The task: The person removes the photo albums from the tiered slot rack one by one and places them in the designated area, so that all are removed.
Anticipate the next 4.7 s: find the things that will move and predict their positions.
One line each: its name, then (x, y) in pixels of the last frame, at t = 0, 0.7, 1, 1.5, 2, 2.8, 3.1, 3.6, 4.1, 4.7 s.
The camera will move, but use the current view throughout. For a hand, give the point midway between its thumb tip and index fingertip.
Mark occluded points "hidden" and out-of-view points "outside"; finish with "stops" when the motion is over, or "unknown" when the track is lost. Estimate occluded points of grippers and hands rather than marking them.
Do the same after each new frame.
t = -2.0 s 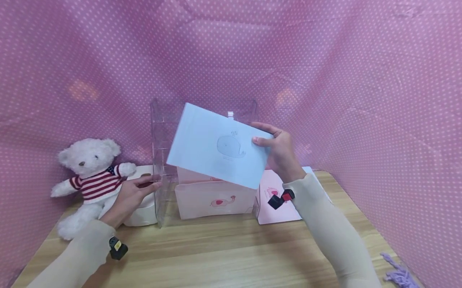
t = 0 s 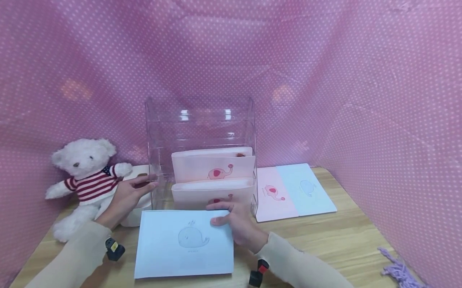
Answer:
light blue whale photo album: (186, 242) (182, 251) (181, 253) (178, 255) stops
right hand: (206, 213) (200, 223) (199, 225) (197, 228) (194, 231) (196, 223) (196, 220) (195, 211) (199, 196) (216, 155)

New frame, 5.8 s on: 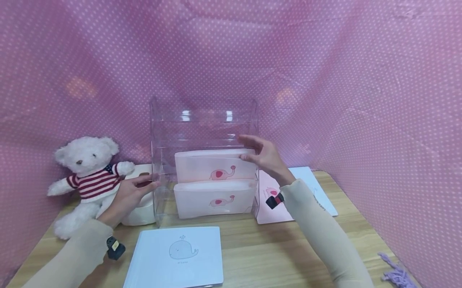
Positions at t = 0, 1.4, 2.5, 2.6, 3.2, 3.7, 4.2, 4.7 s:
pink elephant photo album: (216, 167) (214, 167) (218, 157) (219, 154) (225, 143) (232, 136) (241, 140) (250, 156)
right hand: (236, 147) (228, 156) (235, 141) (236, 138) (246, 128) (255, 122) (266, 126) (276, 142)

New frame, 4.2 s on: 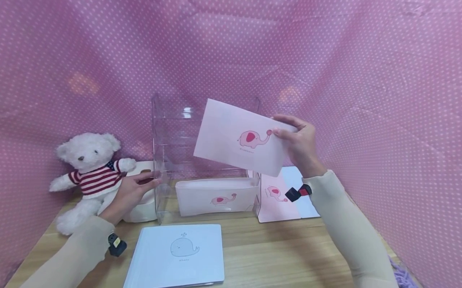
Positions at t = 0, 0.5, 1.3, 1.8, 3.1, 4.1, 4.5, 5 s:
pink elephant photo album: (244, 138) (253, 155) (260, 198) (262, 217) (265, 240) (264, 250) stops
right hand: (269, 124) (279, 141) (281, 177) (278, 194) (275, 213) (272, 223) stops

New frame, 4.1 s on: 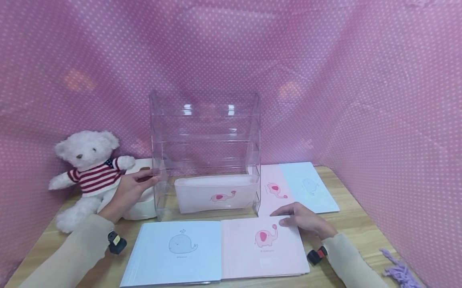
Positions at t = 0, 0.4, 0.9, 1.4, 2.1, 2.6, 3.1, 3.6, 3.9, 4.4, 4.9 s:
right hand: (271, 220) (270, 220) (271, 219) (273, 213) (282, 182) (274, 169) (256, 163) (243, 168) (239, 172) (235, 178) (231, 183)

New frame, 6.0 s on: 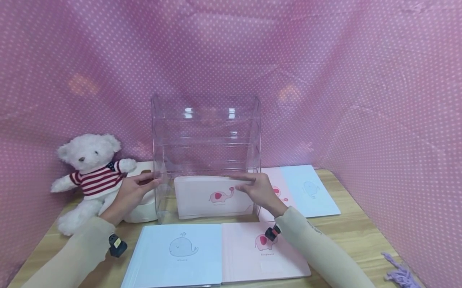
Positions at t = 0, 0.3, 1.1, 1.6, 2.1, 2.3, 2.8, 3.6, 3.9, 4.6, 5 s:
pink elephant photo album: (214, 196) (214, 195) (216, 189) (221, 182) (229, 177) (237, 174) (254, 169) (290, 177) (303, 185) (329, 206) (339, 221)
right hand: (229, 183) (229, 180) (233, 172) (240, 166) (251, 159) (258, 157) (279, 152) (316, 161) (329, 166) (350, 187) (357, 197)

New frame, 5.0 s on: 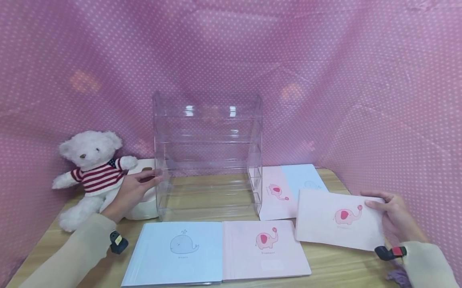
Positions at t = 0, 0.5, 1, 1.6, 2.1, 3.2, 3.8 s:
pink elephant photo album: (340, 221) (347, 231) (339, 241) stops
right hand: (358, 197) (357, 205) (339, 214) (338, 213) (340, 212) (344, 191) (343, 180)

